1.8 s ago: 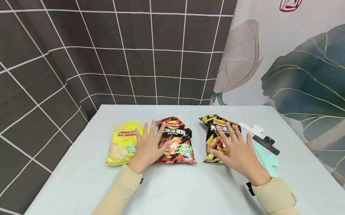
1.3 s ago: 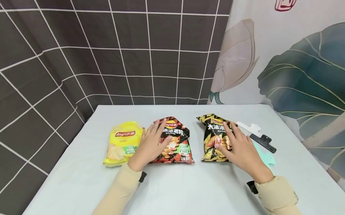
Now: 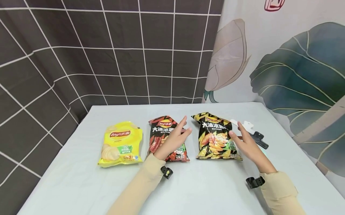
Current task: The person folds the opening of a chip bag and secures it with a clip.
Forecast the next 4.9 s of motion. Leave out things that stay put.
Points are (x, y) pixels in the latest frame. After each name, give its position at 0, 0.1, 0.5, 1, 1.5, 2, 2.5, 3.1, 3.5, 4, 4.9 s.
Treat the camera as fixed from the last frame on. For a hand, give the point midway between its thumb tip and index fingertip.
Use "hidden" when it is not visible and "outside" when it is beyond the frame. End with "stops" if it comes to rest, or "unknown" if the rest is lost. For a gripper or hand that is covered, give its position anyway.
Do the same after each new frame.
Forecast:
black and yellow chip bag: (216, 137) (216, 137) (216, 137) (216, 137) (216, 137) (217, 137) (216, 138) (216, 137) (216, 137) (212, 137) (200, 144)
left hand: (192, 121) (193, 121) (197, 123) (201, 126) (204, 129) (206, 132) (206, 133) (206, 132) (206, 131) (202, 132) (189, 140)
right hand: (238, 126) (238, 126) (238, 128) (237, 129) (234, 131) (232, 134) (233, 134) (232, 134) (232, 133) (230, 133) (219, 141)

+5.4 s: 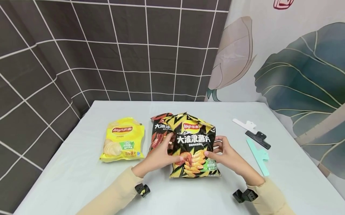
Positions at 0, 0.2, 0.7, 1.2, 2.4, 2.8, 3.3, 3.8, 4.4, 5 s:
black and yellow chip bag: (194, 147) (191, 148) (187, 149) (185, 150) (186, 153) (186, 153) stops
left hand: (180, 144) (178, 146) (174, 147) (172, 147) (163, 129) (168, 122) (180, 121) (190, 122) stops
right hand: (213, 146) (210, 149) (206, 152) (204, 153) (207, 142) (207, 137) (207, 135) (208, 134) stops

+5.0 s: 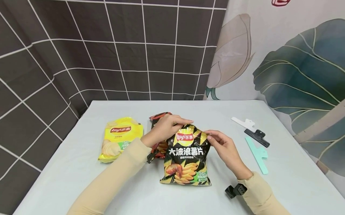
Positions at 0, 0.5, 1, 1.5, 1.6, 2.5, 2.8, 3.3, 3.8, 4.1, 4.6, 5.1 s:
right hand: (209, 135) (208, 137) (208, 138) (209, 139) (209, 140) (210, 136) (214, 134) (227, 131) (240, 127) (245, 125) (253, 126) (259, 128)

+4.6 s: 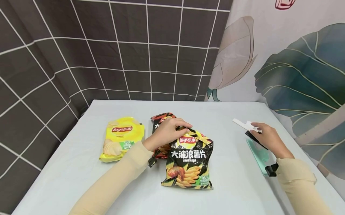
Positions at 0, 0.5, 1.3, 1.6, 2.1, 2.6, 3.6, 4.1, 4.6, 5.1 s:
black bag clip: (256, 139) (256, 139) (258, 139) (258, 140) (259, 140) (258, 139) (247, 129) (235, 127) (224, 127) (216, 127)
right hand: (254, 128) (261, 130) (262, 134) (262, 136) (262, 136) (262, 134) (251, 123) (237, 121) (228, 120) (221, 121)

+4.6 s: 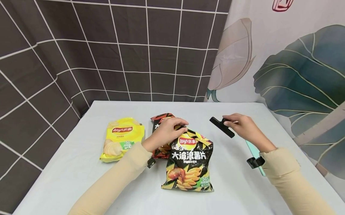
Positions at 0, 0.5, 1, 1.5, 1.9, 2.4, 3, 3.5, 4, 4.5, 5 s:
black bag clip: (223, 126) (214, 127) (210, 128) (207, 130) (206, 131) (204, 132) (203, 133) (202, 134) (200, 135) stops
right hand: (227, 120) (220, 121) (215, 122) (210, 123) (209, 124) (208, 125) (207, 126) (205, 128) (203, 129) stops

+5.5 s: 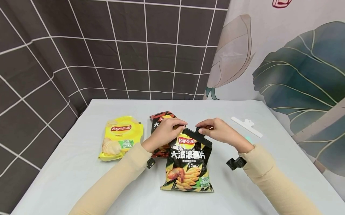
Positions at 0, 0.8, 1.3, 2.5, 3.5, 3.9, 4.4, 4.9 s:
black and yellow chip bag: (187, 158) (187, 159) (188, 159) (188, 164) (192, 167) (198, 164) (209, 151) (215, 138)
black bag clip: (198, 136) (198, 136) (199, 137) (201, 141) (206, 143) (213, 142) (223, 127) (225, 116)
left hand: (189, 126) (186, 125) (176, 121) (181, 139) (182, 143) (191, 139) (196, 127) (201, 119)
right hand: (200, 129) (200, 129) (201, 129) (205, 135) (211, 157) (217, 155) (229, 141) (232, 131)

